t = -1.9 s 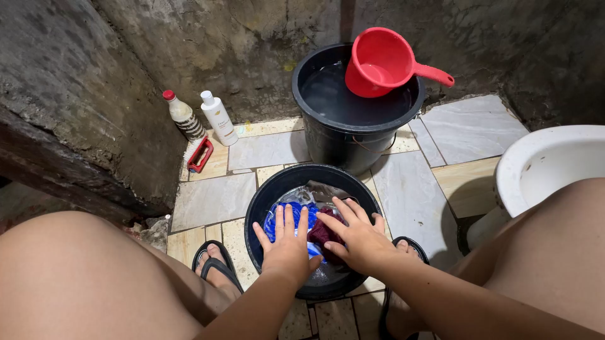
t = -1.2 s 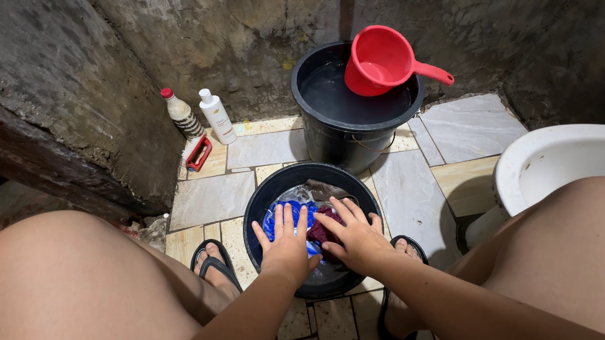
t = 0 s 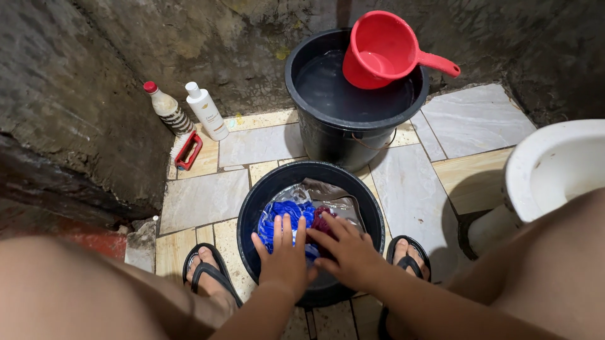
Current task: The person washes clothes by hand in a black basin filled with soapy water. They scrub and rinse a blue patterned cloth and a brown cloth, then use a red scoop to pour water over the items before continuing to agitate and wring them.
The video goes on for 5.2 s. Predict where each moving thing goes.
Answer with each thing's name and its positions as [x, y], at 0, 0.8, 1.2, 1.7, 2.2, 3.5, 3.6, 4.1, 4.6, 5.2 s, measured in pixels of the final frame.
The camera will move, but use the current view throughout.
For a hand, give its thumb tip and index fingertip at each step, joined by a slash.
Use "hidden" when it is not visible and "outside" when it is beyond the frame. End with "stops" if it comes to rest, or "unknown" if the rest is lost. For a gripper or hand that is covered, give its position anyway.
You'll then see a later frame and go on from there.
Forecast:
maroon cloth: [323, 223] [323, 223] [323, 223] [310, 264] [318, 239] [295, 256] [308, 234] [309, 237] [310, 241] [317, 248]
left hand: [315, 272]/[301, 220] [310, 278]/[296, 234] [307, 271]/[301, 236] [301, 231]/[294, 233] [313, 255]/[306, 229] [290, 214]/[297, 221] [282, 206]/[286, 222] [304, 238]/[299, 228] [286, 230]/[292, 233] [293, 225]/[307, 231]
right hand: [318, 265]/[308, 230] [311, 261]/[309, 235] [322, 266]/[314, 241] [301, 246]/[307, 246] [311, 263]/[311, 235] [286, 208]/[290, 218] [307, 205]/[314, 210] [316, 262]/[314, 246] [309, 230]/[313, 226] [304, 213]/[309, 225]

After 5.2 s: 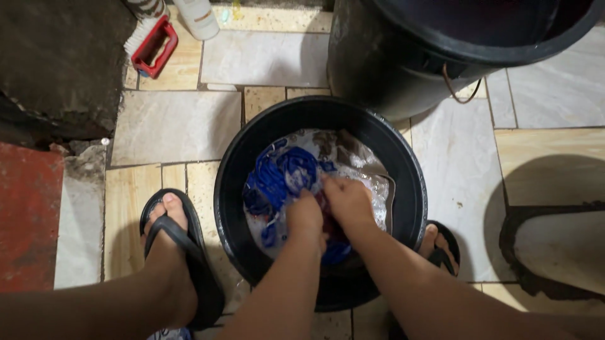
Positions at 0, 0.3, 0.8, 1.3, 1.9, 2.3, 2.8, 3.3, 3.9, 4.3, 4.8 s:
maroon cloth: [327, 215] [325, 217] [320, 202] [322, 200] [309, 215] [322, 224] [321, 195] [296, 189] [328, 208] [324, 204] [330, 205]
left hand: [306, 189]/[323, 198] [304, 190]/[321, 199] [302, 172]/[317, 188] [305, 190]/[301, 192] [285, 166]/[310, 163] [314, 174]/[329, 179] [313, 132]/[310, 137] [284, 180]/[300, 175] [307, 177]/[320, 183] [315, 211]/[314, 185] [302, 198]/[300, 192]
right hand: [326, 178]/[329, 193] [320, 182]/[320, 198] [321, 170]/[325, 184] [332, 208]/[331, 189] [275, 157]/[277, 170] [295, 168]/[300, 184] [326, 173]/[315, 156] [283, 167]/[276, 174] [311, 175]/[314, 180] [321, 222]/[323, 186] [331, 225]/[337, 189]

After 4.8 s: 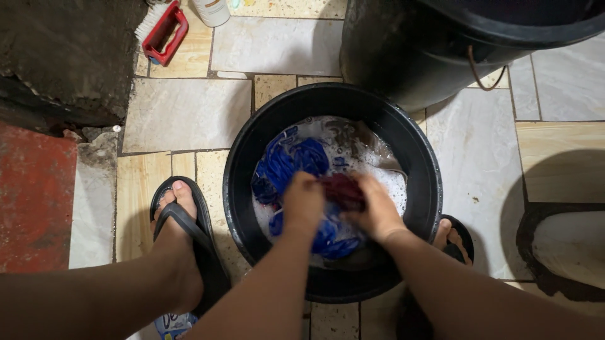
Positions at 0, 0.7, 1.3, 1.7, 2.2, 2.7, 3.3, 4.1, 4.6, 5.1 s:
maroon cloth: [341, 191] [325, 198] [327, 181] [329, 204] [325, 189] [331, 181] [330, 180] [331, 177] [342, 182] [338, 193]
left hand: [313, 184]/[311, 178] [307, 161]/[316, 168] [308, 150]/[312, 168] [327, 204]/[315, 176] [301, 175]/[303, 189] [308, 148]/[320, 158] [313, 152]/[305, 155] [313, 138]/[326, 153] [329, 139]/[325, 158] [338, 164]/[325, 172]
right hand: [342, 211]/[349, 175] [300, 156]/[306, 156] [328, 150]/[339, 158] [341, 189]/[346, 185] [329, 150]/[331, 158] [339, 158]/[344, 170] [338, 180]/[350, 178] [330, 145]/[326, 151] [352, 167]/[348, 173] [346, 176]/[351, 184]

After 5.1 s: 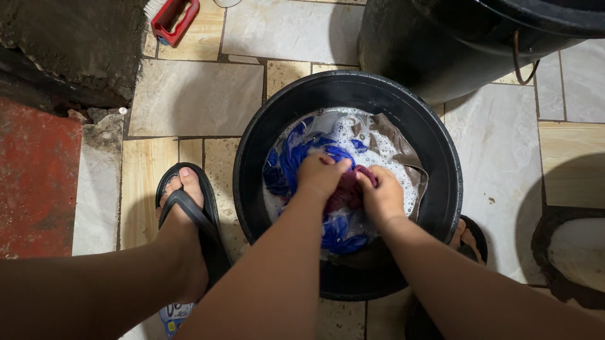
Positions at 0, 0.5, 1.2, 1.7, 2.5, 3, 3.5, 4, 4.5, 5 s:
maroon cloth: [348, 189] [332, 171] [348, 190] [344, 194] [320, 114] [341, 179] [344, 183] [348, 178] [315, 150] [337, 183]
left hand: [349, 159]/[335, 167] [315, 132]/[332, 149] [352, 187]/[334, 142] [349, 194]/[331, 146] [296, 116]/[324, 131] [324, 137]/[340, 151] [329, 163]/[316, 164] [312, 172]/[309, 181] [310, 152]/[324, 164] [331, 180]/[322, 150]
right hand: [357, 171]/[361, 180] [321, 133]/[318, 142] [352, 183]/[361, 163] [351, 185]/[359, 179] [317, 85]/[314, 103] [322, 121]/[324, 135] [353, 171]/[358, 165] [381, 157]/[368, 165] [317, 146]/[323, 162] [337, 180]/[348, 151]

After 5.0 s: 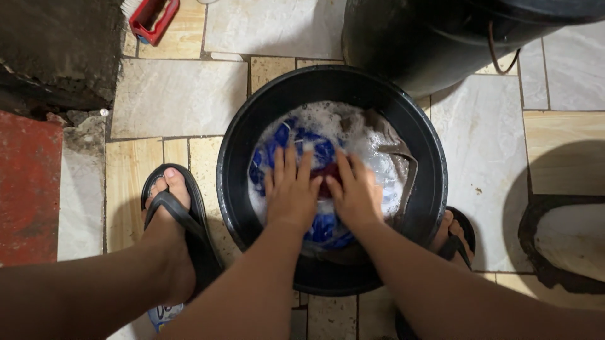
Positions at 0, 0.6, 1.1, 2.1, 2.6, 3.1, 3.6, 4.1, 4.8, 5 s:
maroon cloth: [326, 179] [300, 133] [320, 178] [331, 180] [341, 168] [342, 166] [341, 169] [339, 176] [332, 173] [331, 172]
red plastic scoop: hidden hidden hidden outside outside outside outside outside [258, 35] [255, 47]
left hand: [321, 177]/[310, 147] [277, 126]/[298, 125] [309, 136]/[324, 146] [333, 157]/[317, 163] [339, 150]/[319, 148] [337, 150]/[316, 151] [337, 152]/[314, 150] [334, 162]/[316, 162] [313, 168]/[298, 167] [313, 166]/[295, 166]
right hand: [327, 176]/[336, 147] [287, 104]/[299, 110] [302, 126]/[305, 134] [345, 139]/[335, 121] outside outside outside outside [295, 40]/[304, 30] [296, 36]/[309, 26]

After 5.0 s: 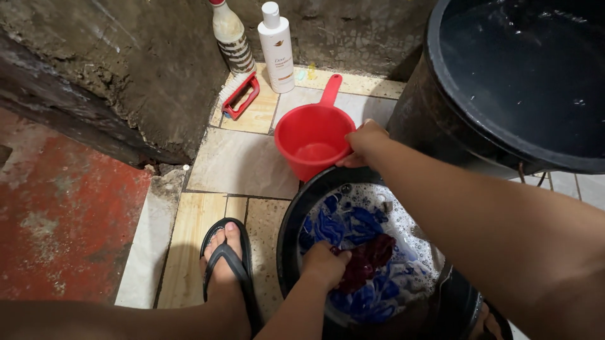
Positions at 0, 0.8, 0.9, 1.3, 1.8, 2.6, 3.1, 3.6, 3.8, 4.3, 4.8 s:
maroon cloth: [365, 262] [363, 263] [362, 264] [351, 263] [354, 272] [345, 267] [345, 273] [344, 269] [344, 272] [350, 278] [337, 286]
left hand: [348, 252]/[329, 246] [344, 253]/[328, 251] [344, 252]/[329, 253] [333, 244]/[329, 252] [346, 252]/[337, 240] [343, 306]/[338, 255] [342, 304]/[337, 259] [339, 298]/[337, 257] [334, 274]/[340, 258] [327, 241]/[327, 255] [332, 235]/[346, 234]
right hand: [350, 134]/[361, 126] [340, 144]/[346, 153] [338, 144]/[344, 153] [358, 174]/[355, 172] [354, 265]/[356, 251] [340, 289]/[351, 255] [338, 289]/[349, 255] [339, 287]/[351, 255] [345, 284]/[352, 257] [359, 246]/[356, 250] [319, 231]/[318, 238]

